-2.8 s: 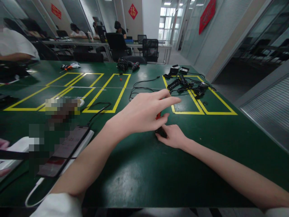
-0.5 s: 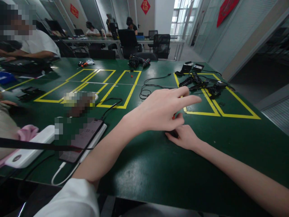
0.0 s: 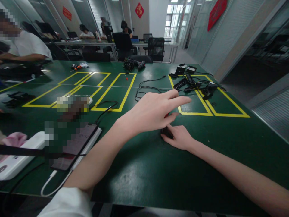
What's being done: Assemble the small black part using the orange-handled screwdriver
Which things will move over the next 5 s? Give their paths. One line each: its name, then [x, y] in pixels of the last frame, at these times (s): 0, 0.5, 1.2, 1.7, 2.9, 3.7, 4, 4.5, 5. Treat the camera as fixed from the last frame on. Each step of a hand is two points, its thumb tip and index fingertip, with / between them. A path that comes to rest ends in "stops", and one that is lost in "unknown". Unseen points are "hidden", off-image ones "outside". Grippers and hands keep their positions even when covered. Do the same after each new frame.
right hand: [163, 135]/[166, 133] [163, 134]/[166, 133] [163, 134]/[166, 133] [163, 135]/[165, 131] [163, 135]/[164, 129] stops

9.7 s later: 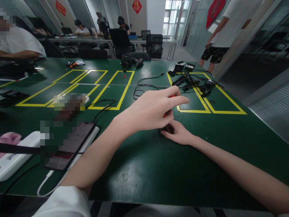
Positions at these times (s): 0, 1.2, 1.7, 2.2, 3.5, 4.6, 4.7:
orange-handled screwdriver: [166, 114] [166, 113] [166, 114] [165, 114] [166, 114] [146, 134] [146, 134]
small black part: [168, 128] [167, 128] [168, 129] [168, 129] [167, 128] [160, 123] [163, 125]
left hand: [169, 110]/[186, 105] [169, 109]/[188, 101] [171, 109]/[186, 104] [170, 110]/[186, 102] [169, 108]/[187, 102] [155, 125]/[161, 114] [160, 127]/[168, 115]

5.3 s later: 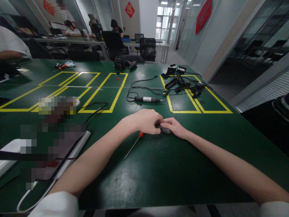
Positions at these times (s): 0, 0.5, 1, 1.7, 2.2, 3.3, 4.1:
orange-handled screwdriver: [139, 137] [139, 137] [139, 135] [145, 116] [151, 111] [157, 109] [151, 97]
small black part: [163, 128] [159, 125] [156, 128] [159, 127] stops
left hand: [159, 130]/[157, 127] [152, 127]/[154, 124] [146, 128]/[148, 124] [151, 110]/[148, 110] [156, 104]/[150, 105] [162, 108]/[165, 104] [154, 104]/[160, 103]
right hand: [159, 125]/[159, 130] [159, 130]/[157, 126] [156, 134]/[152, 127] stops

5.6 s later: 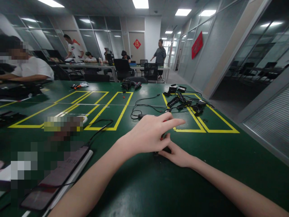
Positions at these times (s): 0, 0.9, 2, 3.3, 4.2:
left hand: [167, 133]/[183, 125] [166, 133]/[176, 126] [166, 133]/[178, 123] [162, 131]/[182, 117] [163, 132]/[181, 122]

